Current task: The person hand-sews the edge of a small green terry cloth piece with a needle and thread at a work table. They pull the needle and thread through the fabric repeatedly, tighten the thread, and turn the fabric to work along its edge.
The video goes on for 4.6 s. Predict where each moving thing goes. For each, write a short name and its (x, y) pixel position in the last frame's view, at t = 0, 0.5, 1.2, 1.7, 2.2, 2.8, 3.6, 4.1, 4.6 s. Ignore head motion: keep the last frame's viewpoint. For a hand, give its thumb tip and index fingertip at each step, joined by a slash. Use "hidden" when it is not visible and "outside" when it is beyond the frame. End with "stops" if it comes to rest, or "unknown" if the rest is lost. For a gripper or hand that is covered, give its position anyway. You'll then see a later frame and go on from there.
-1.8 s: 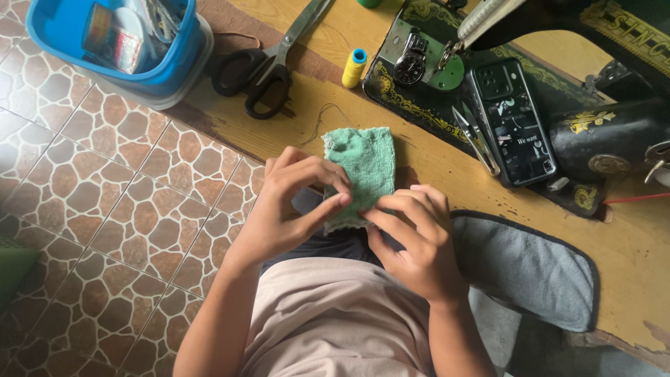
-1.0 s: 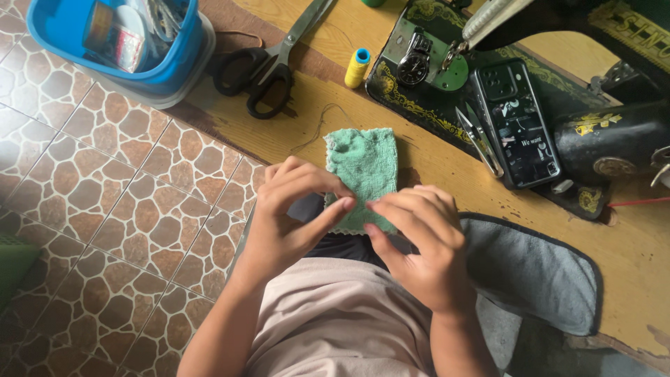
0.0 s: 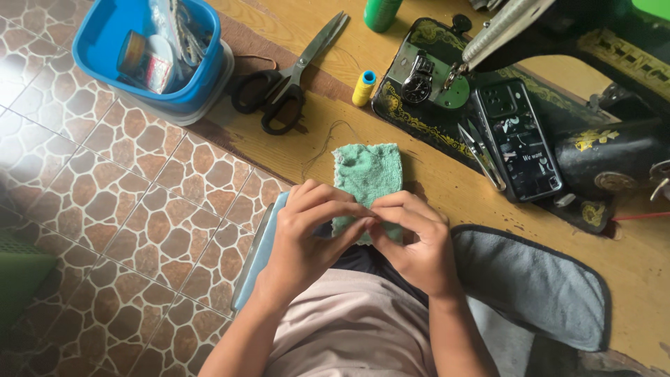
sewing needle with dark thread: (374, 216) (377, 217) (372, 215) (368, 215) (368, 222) (370, 226) (373, 229) (372, 224) (366, 228)
left hand: (370, 225)/(362, 211) (371, 226)/(367, 214) (361, 227)/(362, 205) (361, 221)/(350, 193) (367, 227)/(358, 197) (366, 230)/(347, 194) (363, 224)/(351, 209) (346, 238)/(342, 248) (351, 242)/(339, 242)
right hand: (370, 223)/(373, 215) (369, 219)/(382, 204) (374, 220)/(383, 211) (378, 225)/(382, 216) (374, 233)/(377, 222) (375, 230)/(374, 221) (384, 236)/(378, 233) (379, 230)/(373, 222) (376, 230)/(371, 222)

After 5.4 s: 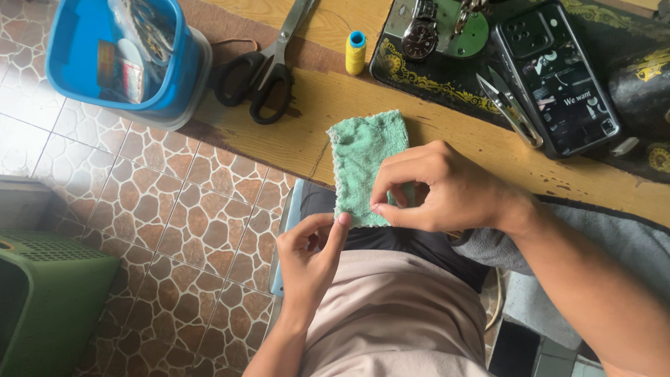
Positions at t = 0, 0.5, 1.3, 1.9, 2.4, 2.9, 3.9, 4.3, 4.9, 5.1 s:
sewing needle with dark thread: (370, 209) (366, 209) (364, 209) (365, 213) (363, 208) (361, 209) (353, 226) (362, 230) (378, 270) (391, 292)
left hand: (345, 216)/(341, 225) (343, 216)/(342, 227) (340, 215)/(347, 226) (341, 214)/(346, 229) (334, 213)/(344, 228) (364, 235)/(350, 220) (361, 224)/(349, 233) (361, 242)/(357, 239) (377, 296)/(372, 280) (381, 320)/(380, 305)
right hand: (379, 212)/(384, 205) (376, 213)/(385, 206) (373, 210)/(366, 200) (373, 215)/(386, 206) (370, 209)/(371, 199) (367, 208)/(371, 198) (386, 199)/(364, 192) (388, 194)/(365, 189) (382, 193)/(363, 188) (382, 191)/(364, 186)

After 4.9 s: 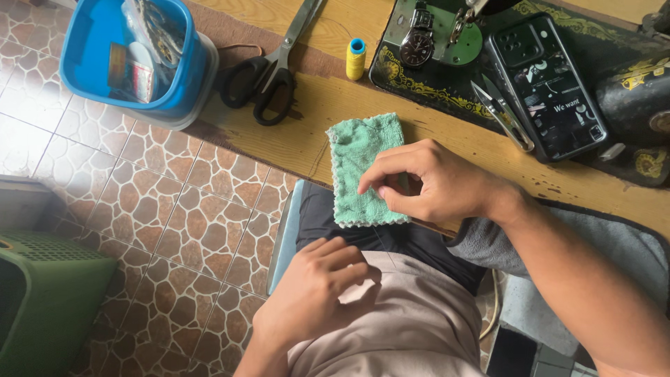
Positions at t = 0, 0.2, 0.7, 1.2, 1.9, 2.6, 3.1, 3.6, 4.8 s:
small green terry cloth: (367, 171) (367, 171) (367, 171) (367, 171) (367, 171) (356, 175) (366, 158) (371, 151) (364, 155)
sewing needle with dark thread: (377, 270) (389, 293) (395, 303) (357, 252) (359, 237) (351, 221) hidden hidden hidden
left hand: (375, 296)/(370, 281) (378, 320)/(378, 305) (380, 342)/(381, 328) (345, 259)/(341, 251) (351, 243)/(345, 231) (341, 231)/(341, 212) (351, 195)/(334, 189) (353, 199)/(357, 180) (353, 183)/(355, 169)
right hand: (382, 194)/(364, 189) (382, 192)/(364, 187) (383, 192)/(366, 187) (383, 193)/(370, 194) (372, 245)/(367, 235) (361, 236)/(362, 222) (403, 240)/(401, 230) (407, 224)/(408, 218) (475, 225)/(468, 222)

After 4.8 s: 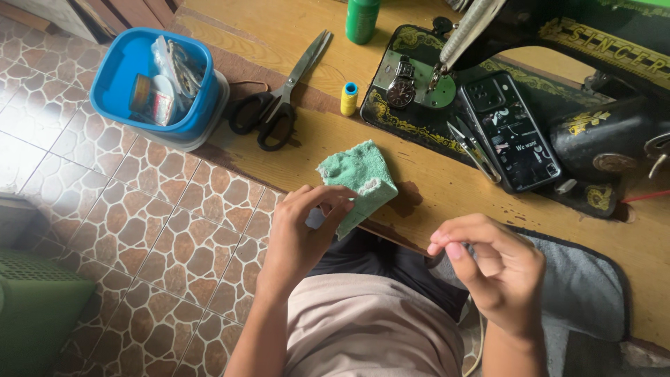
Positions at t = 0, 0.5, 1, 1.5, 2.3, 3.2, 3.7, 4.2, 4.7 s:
left hand: (349, 207)/(352, 195) (350, 212)/(352, 196) (350, 213)/(346, 194) (351, 217)/(345, 198) (354, 223)/(349, 201) (351, 220)/(356, 203) (365, 229)/(360, 207) (361, 232)/(356, 214) (360, 228)/(355, 215)
right hand: (453, 244)/(447, 242) (456, 246)/(452, 243) (420, 243)/(416, 234) (378, 235)/(379, 224) stops

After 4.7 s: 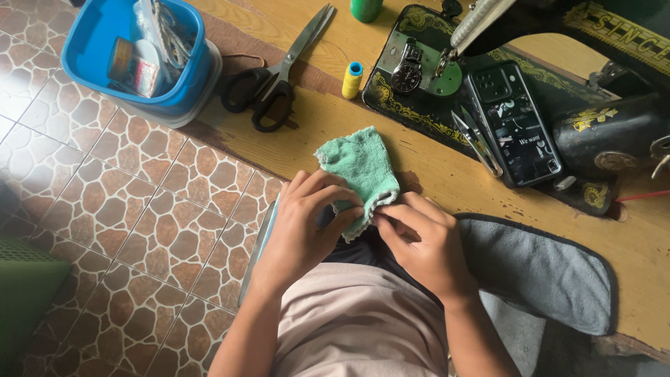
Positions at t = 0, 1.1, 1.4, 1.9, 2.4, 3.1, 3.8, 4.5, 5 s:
sewing needle with dark thread: hidden hidden hidden hidden hidden hidden (363, 209) (371, 211) (389, 202)
left hand: (361, 215)/(356, 202) (364, 219)/(356, 206) (359, 217)/(354, 209) (323, 183)/(323, 185) (295, 171)/(299, 172) (300, 182)/(301, 179) (358, 218)/(351, 210) (367, 215)/(354, 183) (376, 208)/(373, 199)
right hand: (378, 218)/(381, 211) (401, 214)/(386, 197) (401, 212)/(384, 201) (404, 206)/(389, 187) (401, 211)/(385, 196) (399, 216)/(390, 201) (376, 224)/(374, 202) (385, 215)/(382, 202) (399, 208)/(398, 197)

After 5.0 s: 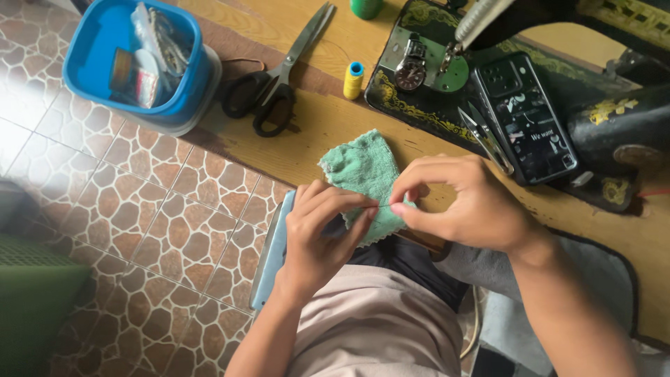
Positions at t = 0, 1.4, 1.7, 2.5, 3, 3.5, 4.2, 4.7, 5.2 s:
small green terry cloth: (365, 186) (380, 190) (383, 189) (383, 189) (383, 189) (383, 189) (379, 186) (365, 184) (367, 186)
sewing needle with dark thread: (385, 206) (396, 195) (397, 191) (397, 191) (396, 193) (403, 183) (391, 208) (378, 211) (372, 211)
left hand: (372, 212)/(368, 203) (315, 199)/(309, 190) (310, 208)/(275, 176) (300, 187)/(302, 186) (300, 142)/(288, 125) (316, 177)/(298, 171) (372, 233)/(356, 236) (362, 231)/(328, 224) (365, 244)/(341, 249)
right hand: (396, 212)/(395, 201) (398, 198)/(400, 198) (401, 194)/(404, 193) (400, 194)/(401, 189) (400, 197)/(399, 191) (412, 189)/(405, 182) (398, 213)/(387, 210) (388, 216)/(382, 214) (383, 218)/(377, 210)

